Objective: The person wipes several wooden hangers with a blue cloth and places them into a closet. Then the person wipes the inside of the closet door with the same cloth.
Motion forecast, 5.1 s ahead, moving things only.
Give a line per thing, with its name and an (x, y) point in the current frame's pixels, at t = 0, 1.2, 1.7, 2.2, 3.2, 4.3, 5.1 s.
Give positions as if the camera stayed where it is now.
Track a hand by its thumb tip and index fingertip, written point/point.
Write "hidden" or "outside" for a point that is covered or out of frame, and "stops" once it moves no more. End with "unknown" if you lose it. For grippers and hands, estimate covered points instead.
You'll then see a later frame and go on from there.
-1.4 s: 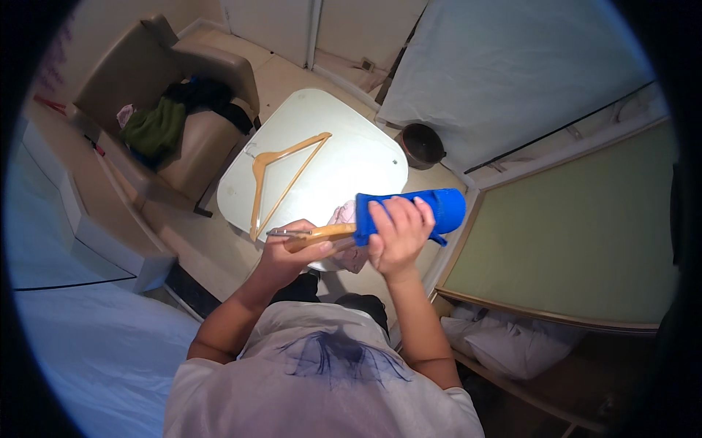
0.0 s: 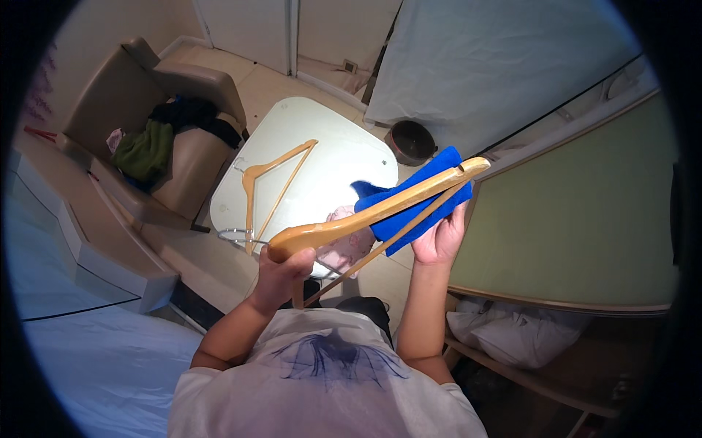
wooden hanger: (313, 235) (297, 230) (315, 166) (284, 138) (426, 194) (539, 344) (614, 351)
blue cloth: (417, 206) (363, 243) (356, 276) (376, 284) (423, 282) (515, 366) (556, 374)
left hand: (308, 251)/(311, 245) (301, 240)/(312, 240) (336, 221)/(349, 219) (325, 202)/(337, 216) (441, 253)/(437, 257) (531, 347)/(523, 351) (600, 362)/(595, 364)
right hand: (464, 195)/(444, 170) (369, 231)/(384, 210) (352, 277)/(364, 252) (383, 280)/(392, 259) (420, 280)/(433, 258) (520, 361)/(529, 352) (562, 375)/(570, 370)

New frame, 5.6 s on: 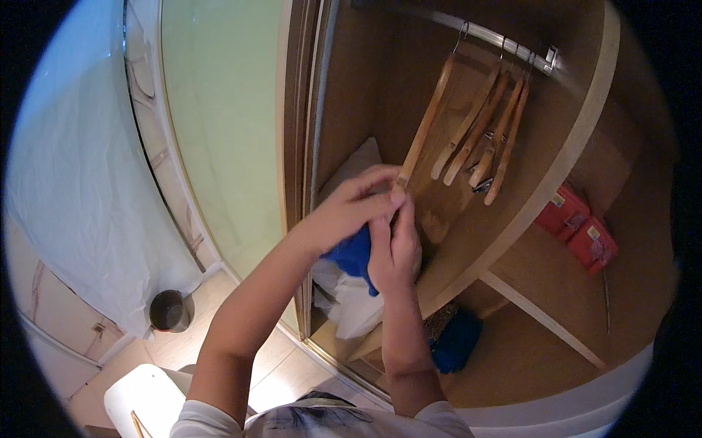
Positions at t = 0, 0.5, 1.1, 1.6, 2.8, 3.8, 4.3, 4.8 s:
wooden hanger: (438, 93) (474, 79) (477, 85) (481, 101) hidden hidden hidden hidden
blue cloth: (353, 254) (387, 188) (392, 201) (393, 230) (213, 426) outside outside outside
left hand: (401, 200)/(407, 182) (431, 129)/(439, 124) (436, 147)/(441, 140) (439, 174)/(444, 165) (198, 424)/(203, 414) outside outside outside
right hand: (378, 214)/(397, 180) (420, 140)/(434, 122) (425, 158)/(438, 139) (425, 188)/(441, 168) (223, 420)/(224, 418) outside outside outside

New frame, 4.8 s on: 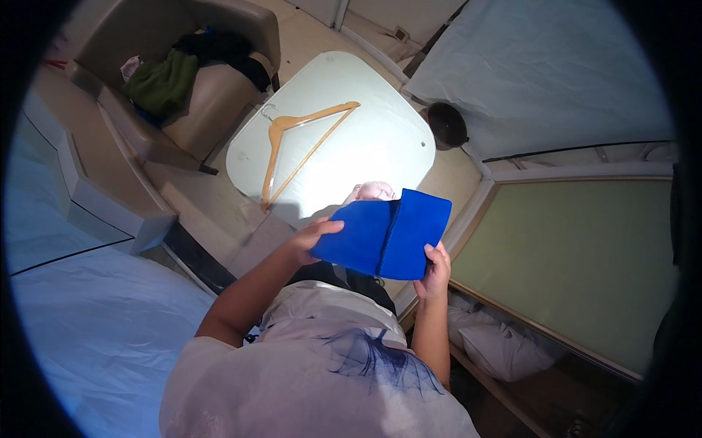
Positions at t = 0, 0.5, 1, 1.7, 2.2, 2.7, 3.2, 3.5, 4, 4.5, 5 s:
wooden hanger: (281, 127) (281, 127) (281, 127) (281, 127) (281, 127) (280, 128) (292, 124) (311, 137) (338, 129) (367, 138) (347, 193)
blue cloth: (386, 235) (391, 249) (379, 247) (364, 227) (352, 231) (342, 247) (329, 200) (303, 192) (331, 171) (371, 180) (375, 224)
left hand: (344, 221)/(357, 220) (355, 224)/(382, 233) (358, 246)/(365, 225) (363, 233)/(372, 228) (323, 208)/(346, 218) (275, 179)/(267, 174) (293, 197)/(294, 197) (320, 230)/(317, 210) (332, 251)/(324, 230) (345, 263)/(339, 239) (328, 194)/(331, 179)
right hand: (428, 247)/(420, 230) (425, 258)/(427, 268) (408, 264)/(408, 244) (360, 263)/(371, 237) (350, 241)/(352, 225) (348, 248)/(345, 239) (333, 205)/(332, 196) (303, 196)/(313, 186) (326, 174)/(362, 143) (363, 174)/(401, 145) (356, 243)/(374, 191)

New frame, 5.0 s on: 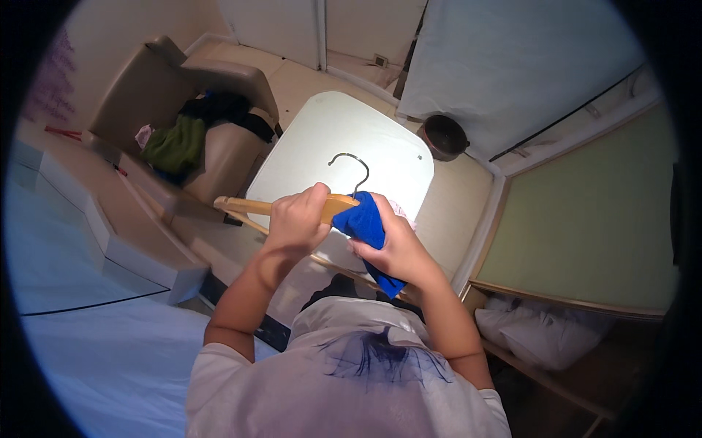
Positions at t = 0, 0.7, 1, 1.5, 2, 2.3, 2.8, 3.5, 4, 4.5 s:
wooden hanger: (338, 206) (332, 200) (304, 189) (317, 158) (384, 208) (378, 230) (376, 238) (383, 227) (396, 230) (427, 231)
blue cloth: (366, 228) (391, 244) (403, 254) (384, 254) (437, 207) (404, 219) (409, 224) (483, 223) (450, 230) (468, 235)
left hand: (326, 212)/(324, 198) (322, 203)/(311, 194) (299, 187)/(287, 174) (347, 176)/(334, 165) (379, 223)/(379, 221) (381, 245)/(379, 242) (380, 249)/(384, 245) (376, 242)/(376, 240) (394, 244)/(395, 233) (426, 249)/(425, 243)
right hand: (353, 246)/(361, 201) (391, 251)/(396, 233) (407, 264)/(414, 248) (390, 261)/(396, 246) (415, 215)/(448, 174) (384, 232)/(412, 198) (392, 236)/(416, 210) (528, 213)/(505, 184) (468, 209)/(470, 201) (488, 216)/(494, 208)

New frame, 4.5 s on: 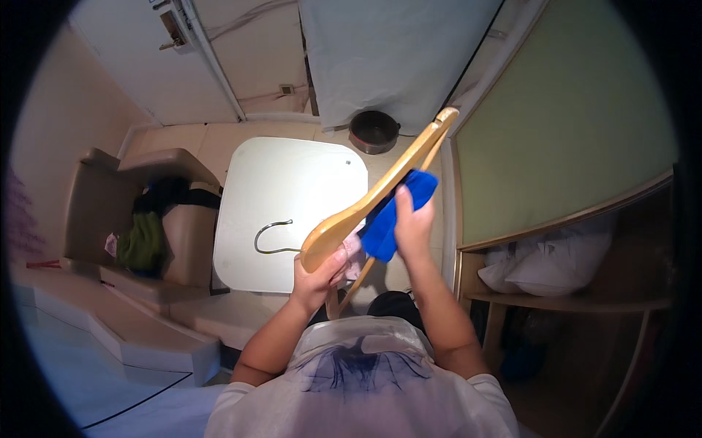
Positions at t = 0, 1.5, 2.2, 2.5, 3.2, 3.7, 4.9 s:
wooden hanger: (329, 235) (521, 146) (531, 162) (525, 241) (635, 262) hidden hidden
blue cloth: (393, 217) (495, 259) (516, 271) (547, 271) (613, 268) (650, 263) (651, 255)
left hand: (341, 251)/(342, 245) (513, 205)/(505, 219) (524, 205)/(519, 210) (516, 261)/(518, 269) (609, 300)/(607, 289) (661, 244)/(656, 245) (650, 242)/(644, 248)
right hand: (403, 191)/(409, 179) (491, 255)/(494, 244) (511, 283)/(525, 261) (527, 313)/(549, 283) (590, 320)/(608, 317) (648, 253)/(658, 255) (646, 247)/(660, 250)

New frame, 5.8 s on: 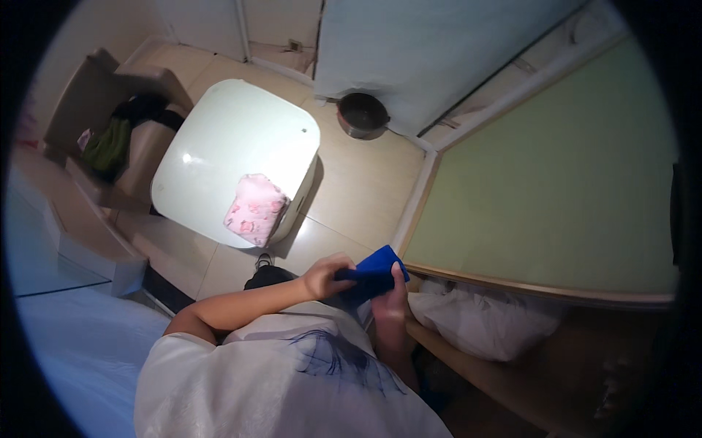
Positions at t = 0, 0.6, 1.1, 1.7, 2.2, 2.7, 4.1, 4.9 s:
blue cloth: (371, 276) (291, 248) (250, 233) (298, 226) (371, 249) (432, 262) (602, 254) (594, 257)
left hand: (351, 284)/(352, 274) (272, 255)/(269, 249) (235, 225)/(247, 226) (266, 221)/(278, 212) (355, 262)/(360, 224) (423, 252)/(425, 233) (588, 246)/(598, 245) (583, 239)/(595, 252)
right hand: (397, 265)/(386, 259) (307, 243)/(302, 236) (271, 225)/(270, 221) (307, 245)/(319, 226) (380, 265)/(381, 256) (434, 282)/(434, 272) (596, 270)/(602, 266) (576, 248)/(597, 267)

